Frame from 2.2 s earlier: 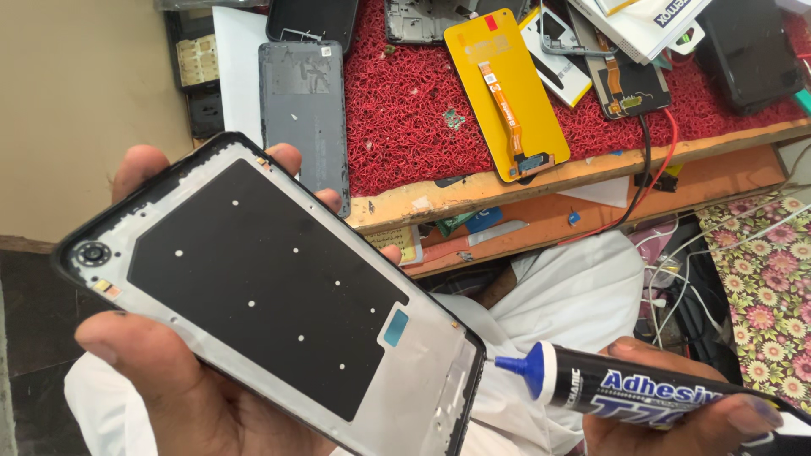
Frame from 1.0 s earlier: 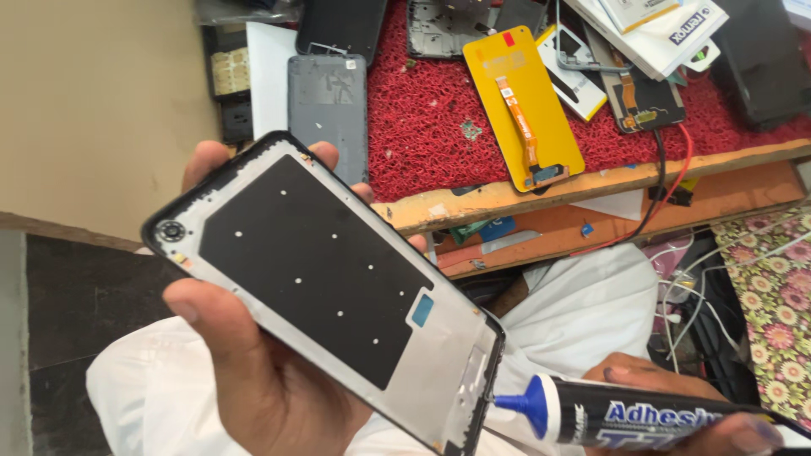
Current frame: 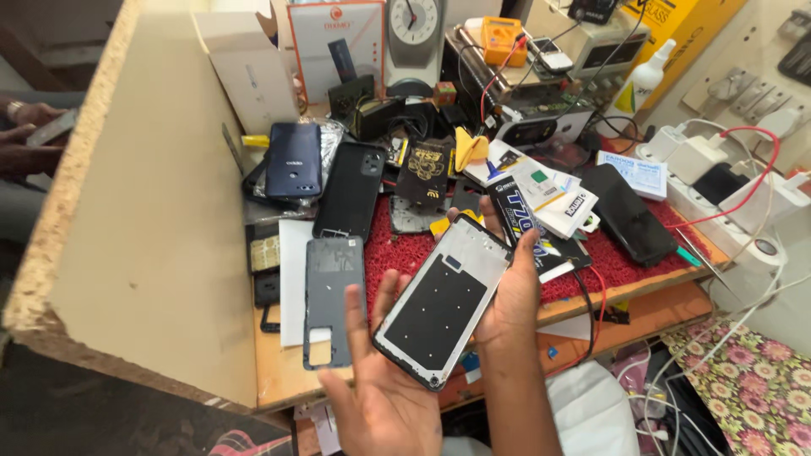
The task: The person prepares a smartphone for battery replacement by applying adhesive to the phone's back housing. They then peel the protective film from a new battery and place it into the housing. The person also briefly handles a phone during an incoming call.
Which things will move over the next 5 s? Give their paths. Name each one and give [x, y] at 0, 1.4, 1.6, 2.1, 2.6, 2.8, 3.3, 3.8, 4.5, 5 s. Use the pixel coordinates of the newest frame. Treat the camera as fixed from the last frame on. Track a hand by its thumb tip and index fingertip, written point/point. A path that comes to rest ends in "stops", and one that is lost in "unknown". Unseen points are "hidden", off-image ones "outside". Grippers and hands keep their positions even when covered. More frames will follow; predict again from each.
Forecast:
black and silver phone frame: [444, 300] [387, 353] [390, 356] stops
T7000 adhesive tube: [530, 228] [543, 291] [544, 289] [544, 288] [543, 293] [543, 296] [535, 308] [526, 321] [515, 333] [514, 342]
left hand: [331, 369]/[362, 285] [300, 404]/[353, 320] [302, 407]/[356, 322] [306, 407]/[362, 321] [308, 407]/[363, 323] [310, 407]/[365, 322] [317, 402]/[371, 320] stops
right hand: [540, 225]/[483, 199] [560, 288]/[542, 264] [560, 286]/[542, 259] [559, 286]/[548, 256] [561, 292]/[543, 263] [558, 295]/[542, 266] [546, 301]/[530, 279] [538, 318]/[515, 282] [527, 338]/[510, 295] [528, 348]/[509, 303]

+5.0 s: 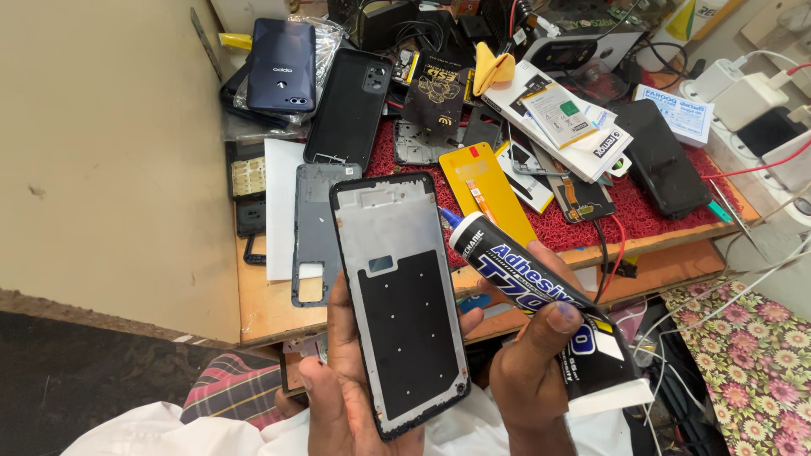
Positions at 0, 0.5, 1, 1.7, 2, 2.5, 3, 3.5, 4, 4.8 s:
black and silver phone frame: [399, 304] [398, 303] [393, 303] [385, 298] [382, 295] [374, 295] [362, 293] [363, 295] [357, 296] [343, 291]
T7000 adhesive tube: [545, 296] [543, 306] [538, 316] [536, 328] [534, 335] [529, 351] [524, 367] [525, 361] [526, 372] [522, 384]
left hand: [294, 358]/[367, 258] [295, 358]/[366, 257] [294, 360]/[363, 257] [285, 360]/[347, 257] [283, 358]/[342, 259] [278, 359]/[337, 261] [266, 359]/[320, 266] [269, 361]/[323, 265] [261, 364]/[316, 263] [247, 364]/[306, 258]
right hand: [569, 307]/[539, 250] [564, 315]/[529, 260] [560, 325]/[517, 268] [553, 333]/[514, 283] [550, 337]/[521, 288] [550, 350]/[523, 305] [551, 380]/[500, 320] [548, 379]/[523, 316] [550, 387]/[521, 329] [551, 403]/[522, 341]

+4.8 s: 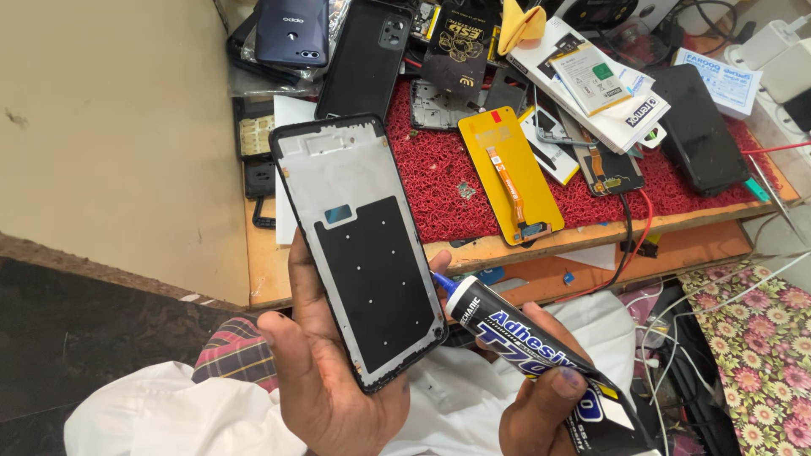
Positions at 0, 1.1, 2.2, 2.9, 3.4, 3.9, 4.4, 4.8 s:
black and silver phone frame: [360, 252] [344, 247] [337, 243] [342, 244] [345, 245] stops
T7000 adhesive tube: [542, 358] [543, 386] [546, 401] [554, 404] [562, 404] [577, 402] [571, 404] [568, 406]
left hand: [256, 325]/[320, 217] [250, 324]/[307, 218] [257, 349]/[292, 217] [255, 352]/[306, 224] [256, 357]/[311, 226] stops
right hand: [577, 380]/[542, 316] [576, 396]/[538, 343] [592, 410]/[538, 361] [586, 407]/[541, 364] [602, 405]/[548, 369] [614, 402]/[556, 369] [606, 404]/[544, 370] [608, 403]/[540, 369]

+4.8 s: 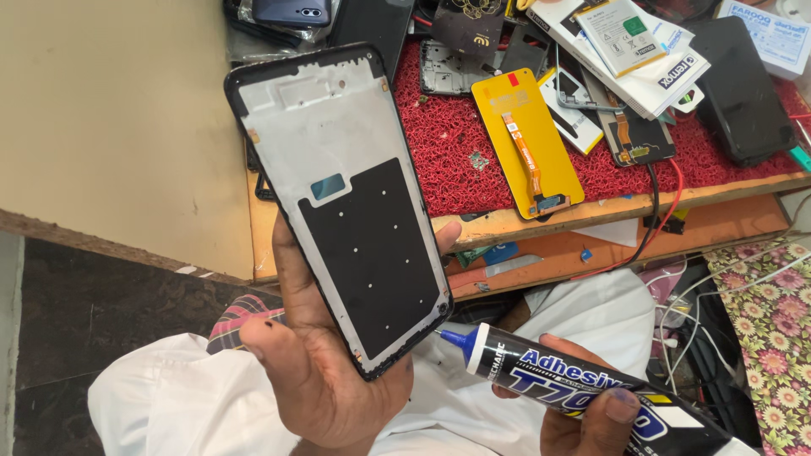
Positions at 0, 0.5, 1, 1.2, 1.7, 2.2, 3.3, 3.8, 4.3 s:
black and silver phone frame: [343, 212] [347, 213] [352, 213] [356, 214] [349, 256] [335, 251] [382, 300] [429, 216] [419, 172]
T7000 adhesive tube: [583, 388] [596, 385] [597, 386] [625, 361] [489, 183] [433, 174] [581, 258] stops
yellow display panel with flex cable: [527, 143] [527, 143] [527, 143] [527, 143] [527, 143] [527, 143] [527, 143] [519, 131] [540, 127]
left hand: [240, 333]/[305, 194] [239, 323]/[310, 192] [243, 303]/[324, 186] [244, 280]/[326, 180] [235, 273]/[321, 204] [218, 273]/[309, 211] [271, 302]/[371, 260] [326, 132]/[428, 153] [333, 40]/[408, 102]
right hand: [627, 387]/[554, 349] [639, 390]/[565, 346] [643, 385]/[579, 344] [649, 378]/[588, 327] [493, 206]/[491, 149] [395, 222]/[426, 144] [563, 173]/[597, 149] [508, 166]/[574, 94] [547, 157]/[628, 57]

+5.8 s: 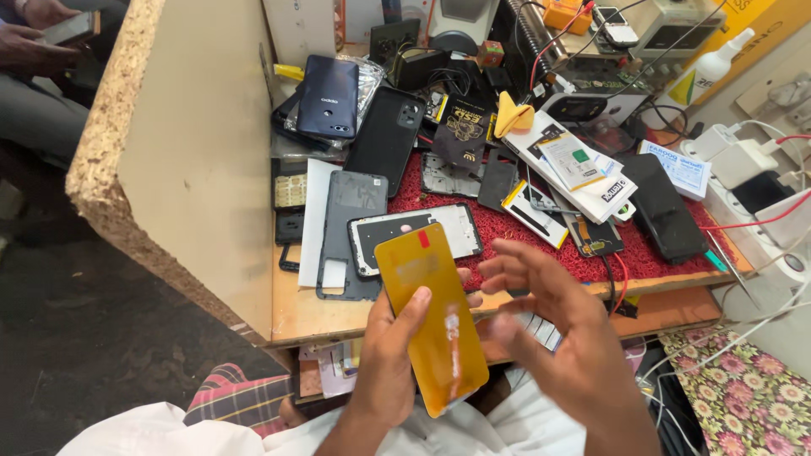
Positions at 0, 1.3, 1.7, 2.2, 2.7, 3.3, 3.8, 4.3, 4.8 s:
yellow display panel with flex cable: [431, 319] [510, 350] [508, 362] [505, 369] [500, 375] [418, 323] [385, 344] [452, 426] outside
small red pull tab: [423, 238] [523, 312] [520, 308] [518, 305] hidden hidden [601, 378] stops
left hand: [420, 288]/[441, 264] [503, 355]/[511, 310] [501, 353]/[509, 312] [496, 352]/[512, 317] [483, 342]/[506, 314] [405, 317]/[410, 270] [402, 367]/[365, 294] [386, 376]/[407, 358] [462, 406]/[467, 388]
right hand: [480, 331]/[496, 247] [536, 312]/[551, 275] [533, 310]/[541, 283] [546, 309]/[548, 300] [576, 293]/[568, 298] [674, 336]/[671, 332] [454, 390]/[450, 335] [503, 388]/[468, 353] [490, 412]/[468, 382]

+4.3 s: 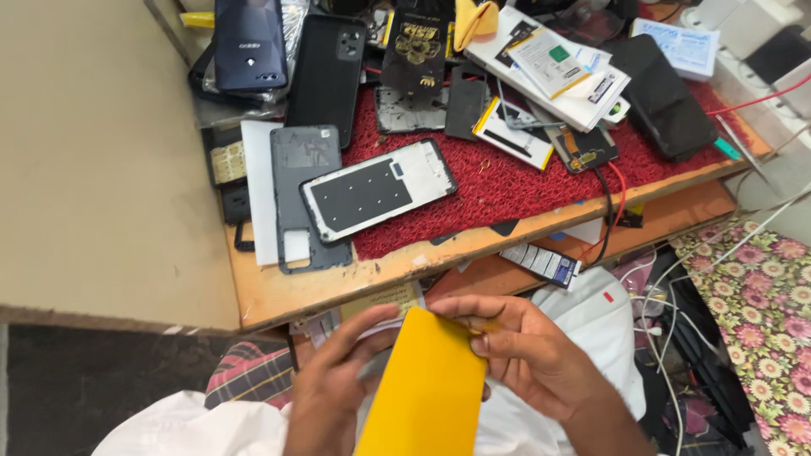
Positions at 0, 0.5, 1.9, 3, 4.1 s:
yellow display panel with flex cable: [427, 393] [438, 429] [412, 412] stops
left hand: [356, 349]/[381, 323] [439, 368]/[445, 346] [405, 369]/[410, 361] [405, 366]/[408, 357] [408, 366]/[409, 354]
right hand: [477, 345]/[438, 311] [469, 370]/[445, 340] [412, 367]/[423, 356] [411, 365]/[419, 352] [415, 360]/[425, 350]

